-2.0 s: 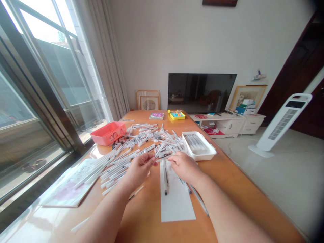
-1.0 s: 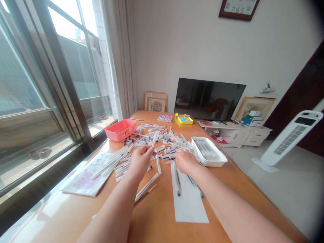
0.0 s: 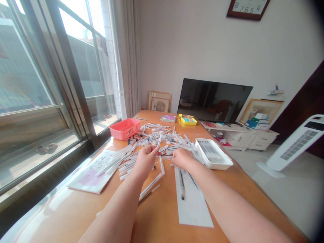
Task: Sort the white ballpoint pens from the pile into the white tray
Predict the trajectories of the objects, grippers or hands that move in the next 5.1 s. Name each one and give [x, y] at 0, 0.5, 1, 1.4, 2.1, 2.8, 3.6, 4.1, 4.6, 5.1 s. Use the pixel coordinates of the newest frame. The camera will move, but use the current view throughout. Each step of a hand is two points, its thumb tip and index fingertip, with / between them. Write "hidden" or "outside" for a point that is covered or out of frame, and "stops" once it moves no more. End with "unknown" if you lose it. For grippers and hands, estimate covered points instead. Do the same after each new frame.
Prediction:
white translucent ballpoint pen: [159, 142] [171, 152] [181, 158] [182, 158] [182, 159] [182, 160] [183, 160] stops
thin pen refill: [170, 158] [182, 153] [190, 153] hidden hidden hidden hidden hidden hidden hidden
left hand: [161, 147]/[161, 151] [173, 156]/[171, 160] [176, 164]/[176, 166] [176, 164]/[176, 167] [174, 165]/[175, 167] [174, 167]/[175, 168] [176, 166]/[176, 169] [179, 167]/[178, 169] [180, 166]/[178, 169] [182, 163]/[181, 173]
right hand: [175, 160]/[175, 160] [189, 156]/[187, 153] [195, 155]/[190, 151] [193, 155]/[188, 151] [193, 156]/[188, 153] [192, 158]/[188, 156] [193, 152]/[195, 165] [191, 152]/[196, 164] [192, 152]/[192, 159] [194, 150]/[196, 161]

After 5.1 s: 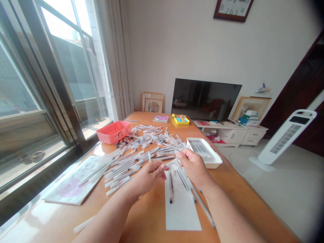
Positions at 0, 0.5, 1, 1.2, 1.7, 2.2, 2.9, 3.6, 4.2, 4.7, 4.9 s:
white translucent ballpoint pen: [171, 163] [173, 165] [173, 164] [172, 164] [173, 164] [174, 164] [179, 164] [179, 162] [183, 158] [184, 154] [183, 155]
left hand: [167, 166]/[167, 176] [171, 171]/[166, 175] [170, 170]/[168, 176] [169, 171]/[165, 175] [169, 171]/[166, 175] [171, 170]/[168, 174] [174, 168]/[172, 168] [125, 163]/[126, 163] [145, 154]/[146, 155] unknown
right hand: [179, 152]/[183, 163] [179, 152]/[182, 164] [180, 151]/[182, 163] [179, 152]/[182, 164] [179, 151]/[182, 163] [177, 155]/[177, 160] [186, 150]/[185, 158] [192, 147]/[190, 153] [197, 145]/[194, 151] stops

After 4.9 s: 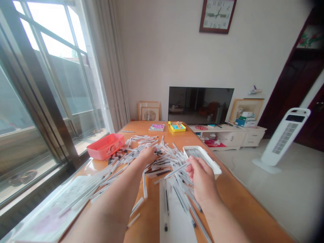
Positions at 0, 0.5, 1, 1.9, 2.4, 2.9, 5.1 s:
left hand: [156, 157]/[157, 152] [156, 158]/[156, 156] [154, 163]/[155, 160] [151, 167]/[151, 165] [159, 154]/[159, 152] [157, 148]/[157, 148] [161, 156]/[160, 152]

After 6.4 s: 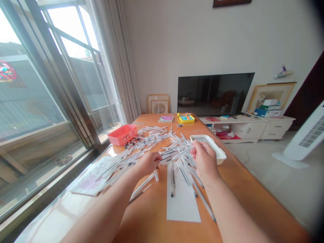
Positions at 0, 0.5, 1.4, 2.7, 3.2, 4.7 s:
white translucent ballpoint pen: [182, 153] [174, 151] [171, 155] [178, 154] [178, 153] [167, 151]
left hand: [158, 164]/[161, 162] [157, 156]/[157, 152] [153, 160]/[156, 155] [149, 155]/[149, 159] [158, 152]/[155, 155] [152, 152]/[151, 152]
right hand: [196, 140]/[194, 146] [189, 142]/[187, 146] [184, 145]/[183, 149] [191, 142]/[189, 147] [191, 142]/[189, 147] [183, 145]/[180, 148]

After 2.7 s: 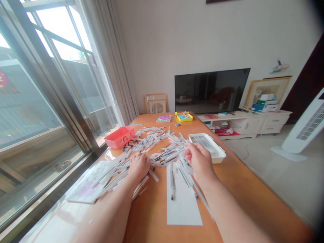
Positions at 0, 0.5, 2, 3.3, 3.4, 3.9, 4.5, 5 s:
white translucent ballpoint pen: [176, 155] [176, 154] [165, 154] [158, 158] [158, 160] [155, 164] [155, 165] [157, 160]
left hand: [147, 158]/[147, 162] [156, 154]/[154, 156] [149, 155]/[148, 155] [148, 154]/[149, 156] [148, 153]/[149, 155] [148, 153]/[151, 154] [147, 154]/[150, 155] [143, 151]/[145, 153]
right hand: [189, 143]/[187, 147] [188, 143]/[187, 148] [180, 146]/[177, 149] [168, 156]/[168, 158] [164, 161]/[165, 162] [159, 168]/[157, 166] [157, 169]/[155, 166] [172, 153]/[167, 160]

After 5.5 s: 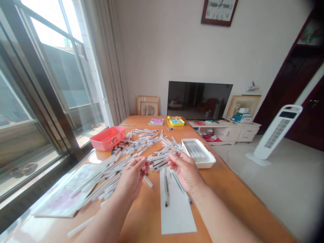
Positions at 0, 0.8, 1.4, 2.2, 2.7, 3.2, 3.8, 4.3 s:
left hand: [148, 158]/[147, 160] [153, 161]/[153, 165] [151, 159]/[151, 165] [148, 158]/[148, 163] [142, 155]/[142, 160] [136, 154]/[136, 158] stops

